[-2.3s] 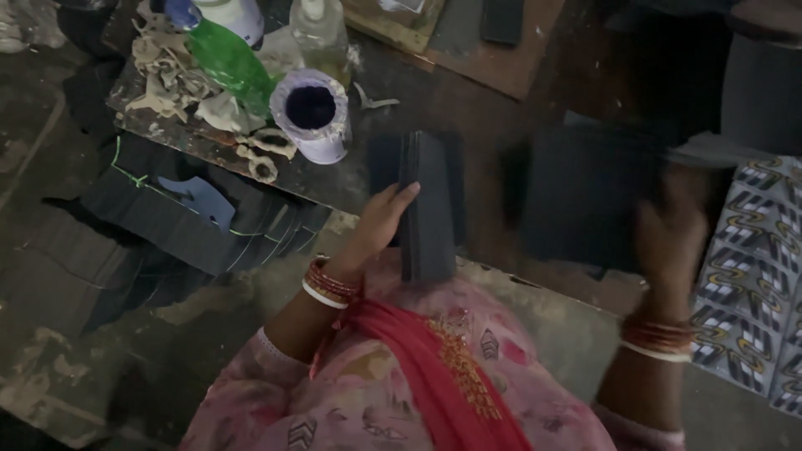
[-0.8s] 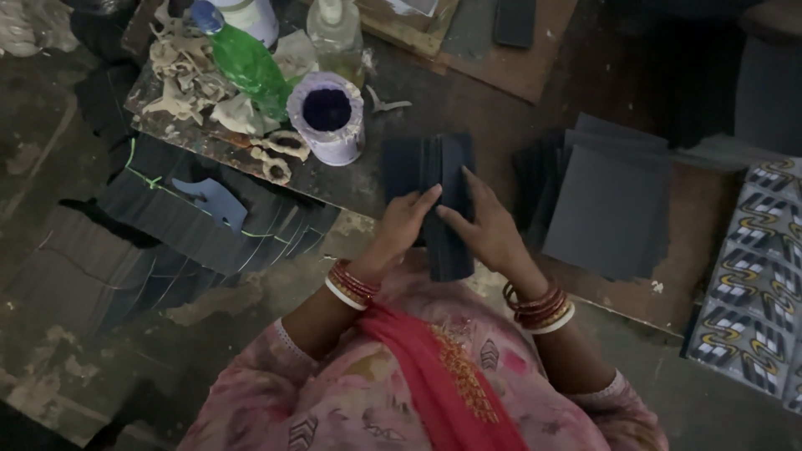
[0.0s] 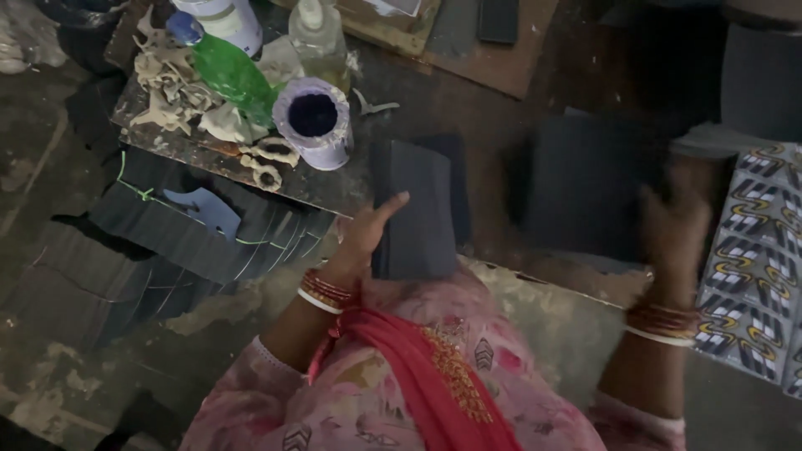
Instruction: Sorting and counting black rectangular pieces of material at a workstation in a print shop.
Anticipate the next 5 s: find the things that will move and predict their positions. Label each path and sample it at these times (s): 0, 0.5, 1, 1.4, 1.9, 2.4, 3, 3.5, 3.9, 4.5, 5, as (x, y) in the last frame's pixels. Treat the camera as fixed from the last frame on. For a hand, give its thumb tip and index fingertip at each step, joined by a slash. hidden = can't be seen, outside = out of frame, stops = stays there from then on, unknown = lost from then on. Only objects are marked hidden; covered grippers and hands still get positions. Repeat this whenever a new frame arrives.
bundle of black sheets: (416, 210) (482, 205) (495, 208) (477, 210) (478, 212) (482, 215) (484, 216) (484, 216) (459, 204) (474, 211) (463, 202)
single black sheet: (599, 188) (602, 206) hidden hidden hidden hidden hidden hidden hidden hidden hidden
single black sheet: hidden hidden hidden hidden hidden hidden hidden hidden (639, 153) (598, 195) (589, 203)
left hand: (402, 196)/(413, 201) (439, 200)/(435, 158) (467, 219)/(482, 210) (441, 212)/(460, 207) (455, 246)/(459, 216) (452, 241)/(465, 216) (457, 228)/(475, 225) (453, 216)/(475, 222) (435, 212)/(453, 202) (445, 204)/(474, 210) (439, 197)/(466, 202)
right hand: (643, 190)/(658, 174) (509, 227)/(512, 220) (549, 196)/(565, 167) (605, 199)/(642, 171) (602, 206)/(609, 193) (618, 191)/(662, 167) (541, 211)/(556, 191) (567, 216)/(570, 199) (666, 215)/(669, 201) (631, 193)/(649, 170) (671, 204)/(675, 189)

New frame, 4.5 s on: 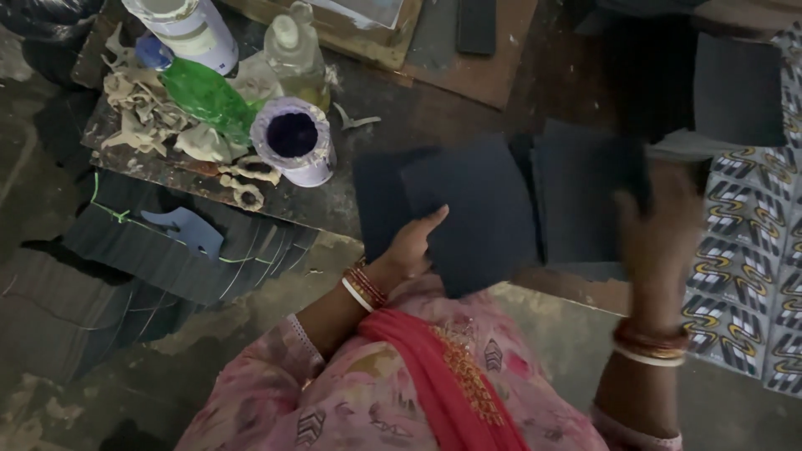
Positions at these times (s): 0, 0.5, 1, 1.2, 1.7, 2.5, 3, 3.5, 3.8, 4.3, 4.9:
bundle of black sheets: (470, 215) (460, 206) (601, 185) (597, 195) hidden hidden hidden hidden hidden hidden hidden
bundle of black sheets: hidden hidden (406, 200) (406, 200) (425, 211) (474, 206) (485, 219) (481, 218) (470, 212) stops
left hand: (442, 209)/(470, 214) (436, 202)/(462, 207) (404, 200)/(400, 179) (363, 196)/(346, 181) (414, 226)/(418, 207) (435, 205)/(453, 206) (454, 221)/(471, 221) (440, 217)/(458, 220) (446, 234)/(458, 219) (454, 220)/(466, 213) (442, 212)/(453, 209)
right hand: (622, 196)/(639, 174) (663, 205)/(666, 191) (659, 195)/(676, 172) (560, 207)/(575, 181) (468, 216)/(471, 199) (604, 213)/(615, 193) (524, 210)/(555, 189) (571, 213)/(589, 187) (649, 220)/(657, 208) (541, 228)/(556, 206) (626, 214)/(633, 203)

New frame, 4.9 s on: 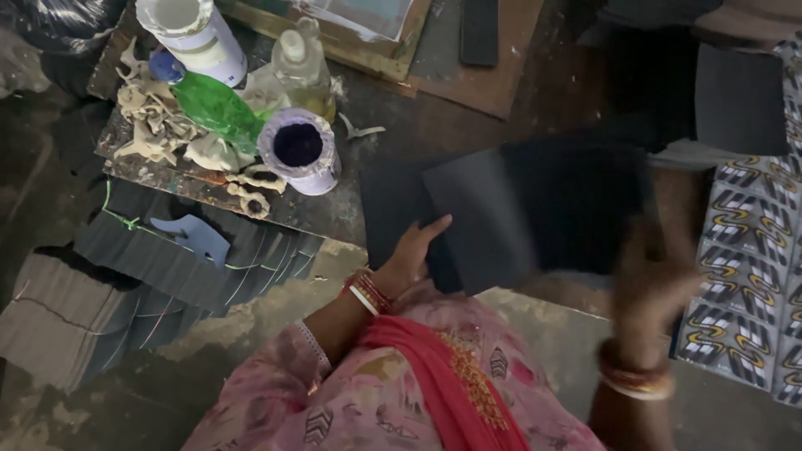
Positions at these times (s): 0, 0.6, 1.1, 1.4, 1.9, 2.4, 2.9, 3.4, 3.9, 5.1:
bundle of black sheets: (476, 223) (484, 225) (491, 224) (474, 225) (480, 224) (487, 223) stops
left hand: (448, 217)/(458, 215) (452, 219)/(456, 213) (446, 223)/(462, 223) (438, 216)/(466, 220) (450, 219)/(455, 219) (459, 220)/(470, 210) (456, 218)/(469, 213) (454, 216)/(467, 217) (462, 227)/(477, 230) (450, 229)/(463, 220)
right hand: (632, 221)/(638, 210) (546, 221)/(554, 194) (593, 219)/(617, 202) (668, 223)/(682, 213) (581, 224)/(591, 218) (544, 222)/(564, 221) (539, 220)/(551, 209) (538, 223)/(559, 209) (548, 221)/(573, 187) (564, 219)/(569, 212)

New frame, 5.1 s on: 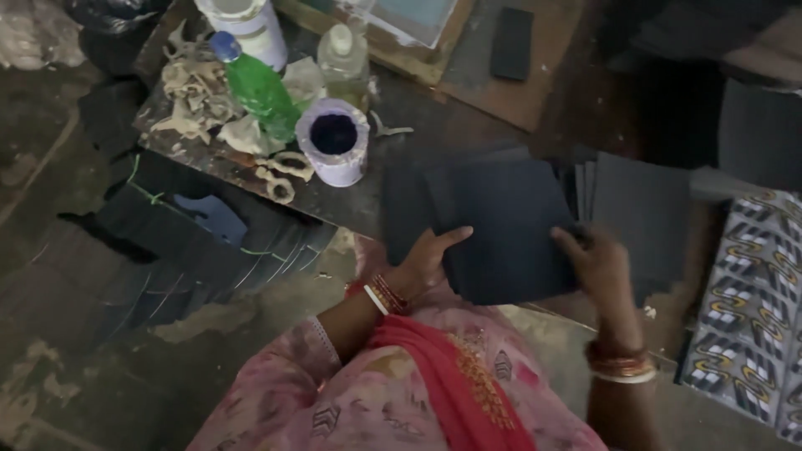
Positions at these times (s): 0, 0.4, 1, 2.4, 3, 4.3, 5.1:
bundle of black sheets: (499, 228) (500, 226) (504, 229) (510, 225) (510, 236) (483, 223) (468, 221)
single black sheet: hidden hidden hidden hidden hidden (727, 228) (763, 223)
left hand: (461, 233)/(474, 226) (453, 214)/(473, 219) (464, 217)/(485, 222) (484, 231)/(493, 218) (471, 262)/(480, 232) (447, 244)/(464, 210) (434, 235)/(449, 203)
right hand: (576, 234)/(581, 228) (628, 229)/(643, 217) (692, 229)/(718, 209) (564, 239)/(568, 219) (619, 234)/(645, 212) (790, 260)/outside outside

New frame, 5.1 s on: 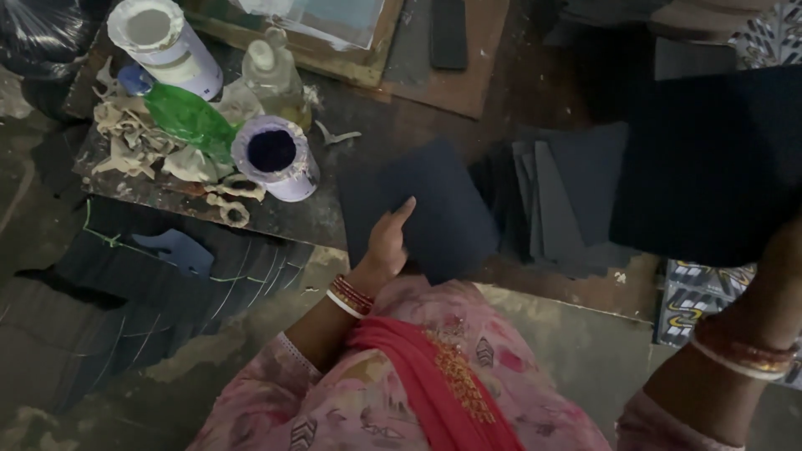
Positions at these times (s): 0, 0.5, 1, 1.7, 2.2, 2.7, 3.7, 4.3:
bundle of black sheets: (436, 212) (429, 214) (465, 218) hidden hidden hidden hidden hidden
bundle of black sheets: (363, 210) (363, 210) (363, 210) (401, 212) (424, 217) (441, 228) (395, 162) (504, 182)
single black sheet: (708, 169) (590, 179) hidden hidden hidden hidden hidden hidden
left hand: (406, 231)/(414, 198) (390, 236)/(402, 204) (423, 241)/(436, 209) (354, 223)/(351, 213) (371, 214)/(368, 224) (368, 236)/(391, 206) (370, 168)/(359, 129) (428, 196)/(390, 160)
right hand: (776, 194)/(773, 192) (639, 179)/(656, 188) (569, 212)/(575, 192) (465, 227)/(475, 202) (427, 234)/(441, 206) (443, 236)/(455, 216) (452, 236)/(457, 228) (495, 228)/(529, 187)

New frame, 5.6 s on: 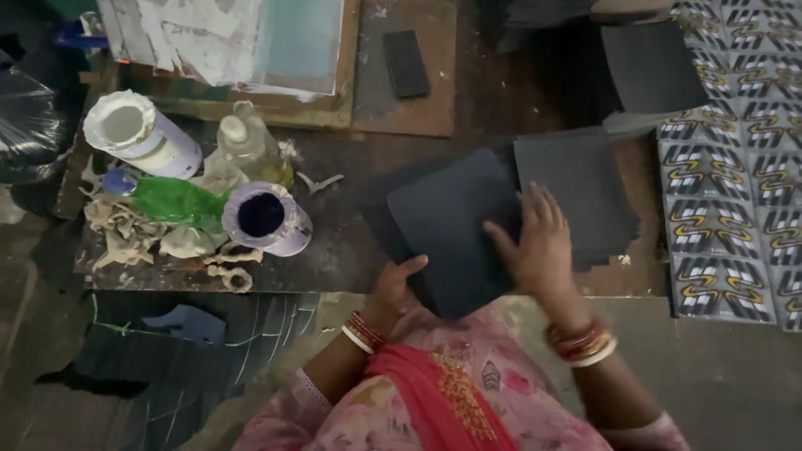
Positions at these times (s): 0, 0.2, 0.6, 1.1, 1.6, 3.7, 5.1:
single black sheet: hidden hidden hidden hidden hidden (740, 116) (616, 183)
left hand: (424, 256)/(437, 237) (417, 248)/(429, 231) (423, 254)/(438, 237) (422, 257)/(436, 238) (420, 257)/(434, 236) (413, 234)/(432, 220) (408, 244)/(425, 229)
right hand: (496, 225)/(518, 199) (575, 208)/(573, 185) (490, 220)/(518, 194) (495, 217)/(522, 187) (529, 199)/(529, 183) (713, 192)/(719, 167) (648, 186)/(683, 165)

